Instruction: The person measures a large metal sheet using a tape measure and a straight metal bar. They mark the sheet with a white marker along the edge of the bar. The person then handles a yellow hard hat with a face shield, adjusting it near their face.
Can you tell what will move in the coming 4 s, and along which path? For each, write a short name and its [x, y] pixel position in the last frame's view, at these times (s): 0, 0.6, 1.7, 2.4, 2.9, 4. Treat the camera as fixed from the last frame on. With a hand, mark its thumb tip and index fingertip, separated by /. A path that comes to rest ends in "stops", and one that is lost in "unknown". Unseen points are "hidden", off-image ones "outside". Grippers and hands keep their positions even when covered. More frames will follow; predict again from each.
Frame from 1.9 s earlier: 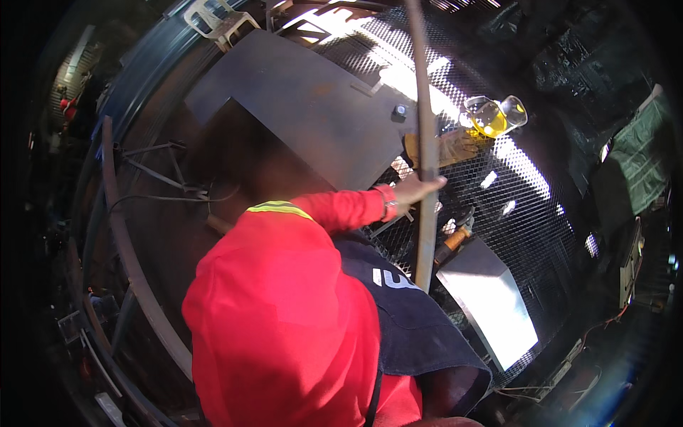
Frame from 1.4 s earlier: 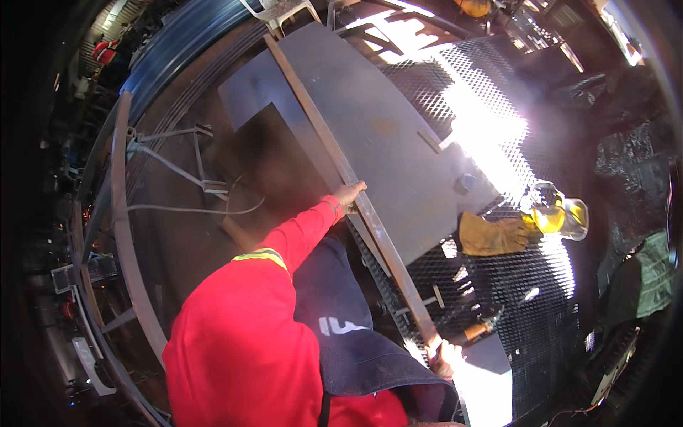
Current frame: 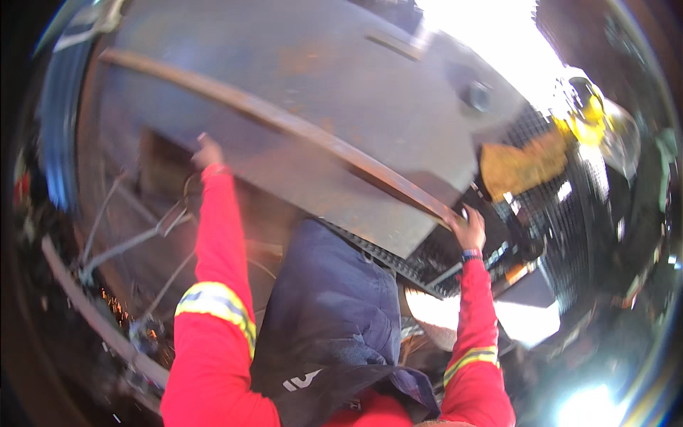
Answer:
long rusty metal bar: [302, 129] [303, 119] [300, 116] [330, 140] [369, 159] [357, 148]
large grey metal sheet: [293, 101] [301, 87] [319, 103] [342, 122] [357, 117] [350, 109]
left hand: [213, 125]/[212, 144] [216, 130]/[222, 134] [242, 155]/[243, 162] [246, 159]/[250, 162] [231, 150]/[242, 153] [263, 107]/[235, 110]
right hand: [451, 221]/[466, 210] [448, 179]/[466, 193] [494, 210]/[498, 218] [469, 252]/[485, 234] [460, 236]/[479, 223] [468, 234]/[487, 234]

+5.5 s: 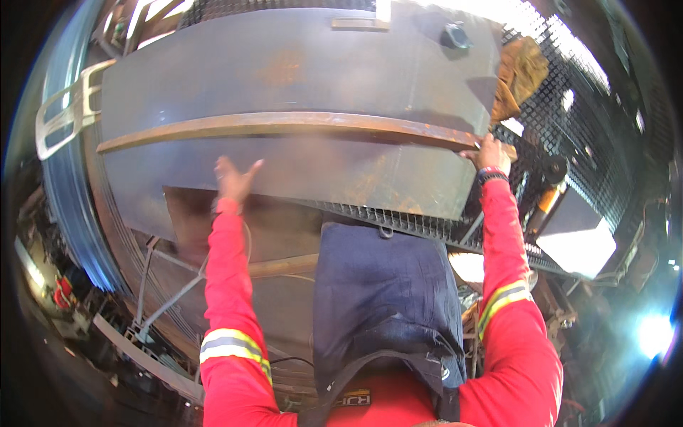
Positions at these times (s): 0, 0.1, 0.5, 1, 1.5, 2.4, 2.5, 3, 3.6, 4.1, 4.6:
long rusty metal bar: [293, 123] [284, 122] [307, 144] [280, 139] [258, 126] [252, 126] [252, 128] [253, 123] [242, 121] stops
large grey metal sheet: [293, 101] [293, 101] [312, 108] [279, 110] [262, 109] stops
left hand: [257, 162]/[221, 158] [273, 150]/[233, 152] [237, 164]/[229, 180] [248, 180]/[257, 191] [248, 178]/[258, 191] [230, 135]/[202, 137] [236, 126]/[205, 130] [240, 122]/[205, 127] stops
right hand: [464, 155]/[487, 142] [468, 156]/[492, 141] [470, 186]/[490, 170] [471, 183]/[489, 172] [476, 141]/[486, 148] [444, 175]/[456, 150] [445, 172]/[454, 147] [456, 178]/[455, 156] [456, 183]/[449, 161] stops

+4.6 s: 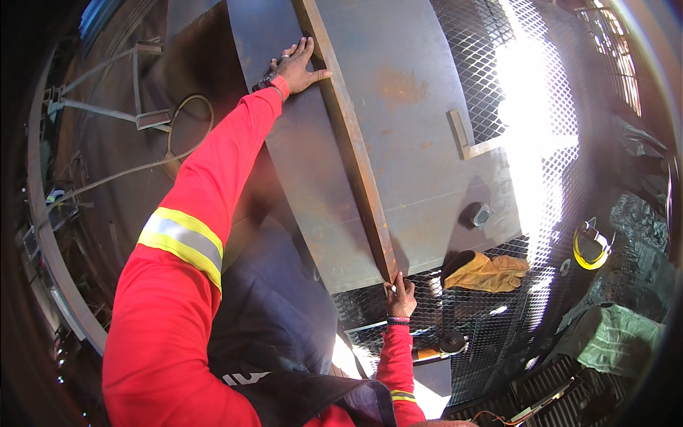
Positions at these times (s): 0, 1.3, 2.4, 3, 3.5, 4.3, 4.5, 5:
long rusty metal bar: [334, 85] [333, 86] [337, 84] [340, 114] [330, 74] [332, 74] [334, 71] [328, 67]

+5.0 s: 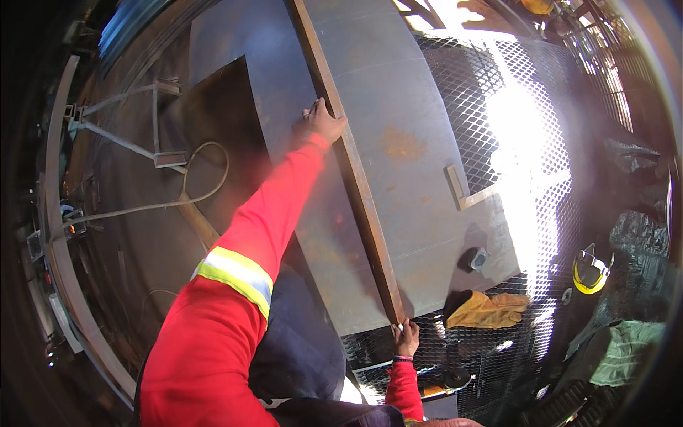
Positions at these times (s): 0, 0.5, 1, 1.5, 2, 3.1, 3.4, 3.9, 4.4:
long rusty metal bar: [341, 128] [344, 128] [342, 127] [342, 132] [342, 127] [346, 141] [349, 138] [352, 175] [342, 130]
white marker pen: [400, 327] [401, 328] [401, 328] [401, 328] [402, 328] [400, 329] [400, 328] [440, 248] [418, 165]
left hand: [346, 116]/[321, 101] [347, 106]/[323, 107] [343, 108]/[323, 108] [345, 105]/[322, 106] [345, 104]/[322, 106] [349, 148]/[333, 100] [349, 148]/[323, 99] [343, 144]/[322, 95] [348, 151]/[327, 102]
right hand: [395, 328]/[407, 318] [395, 328]/[407, 320] [395, 329]/[407, 320] [395, 328]/[407, 319] [396, 328]/[408, 320] [395, 328]/[407, 320] [395, 328]/[404, 319] [456, 242]/[436, 233] [417, 161]/[416, 156]

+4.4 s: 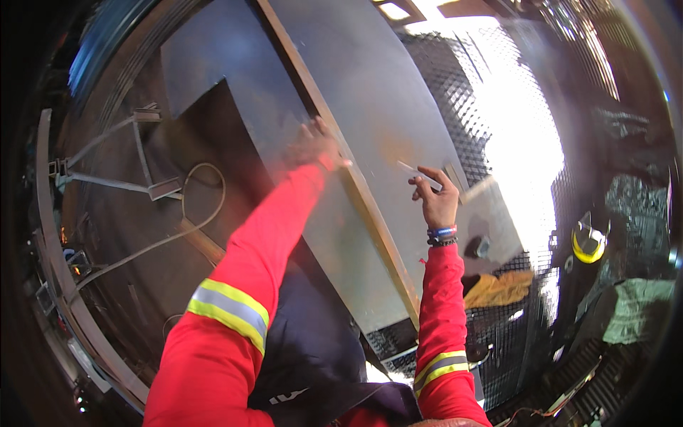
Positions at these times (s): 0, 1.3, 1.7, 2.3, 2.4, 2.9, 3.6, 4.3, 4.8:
long rusty metal bar: [337, 144] [338, 134] [353, 166] [354, 178] [358, 185] [345, 153] [340, 149] [324, 144] [341, 144]
white marker pen: [420, 176] [315, 74] [392, 225] [442, 327] [435, 308] hidden hidden hidden hidden
left hand: [347, 164]/[318, 117] [338, 173]/[325, 132] [351, 167]/[319, 119] [334, 155]/[311, 108] [334, 151]/[313, 112] [349, 164]/[317, 117] [346, 148]/[312, 117] [327, 132]/[318, 138] [341, 135]/[324, 134]
right hand: [419, 174]/[417, 167] [325, 82]/[321, 79] [402, 244]/[396, 230] [444, 340]/[445, 332] [436, 315]/[439, 310] [427, 325]/[438, 313] [418, 335]/[432, 326] stops

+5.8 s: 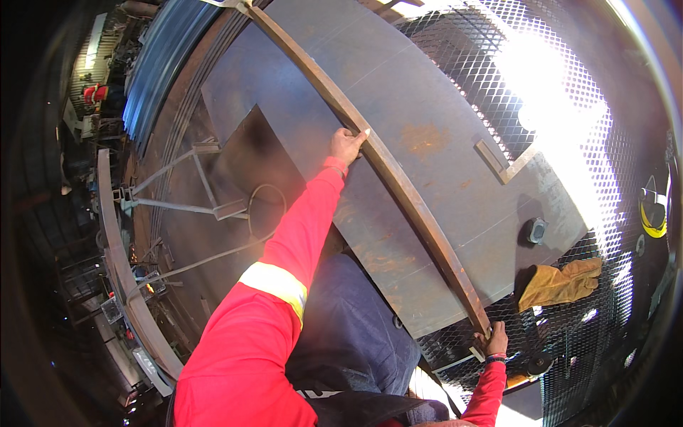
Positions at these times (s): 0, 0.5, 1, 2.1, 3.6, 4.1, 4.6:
long rusty metal bar: [371, 143] [372, 144] [389, 174] [383, 161] stops

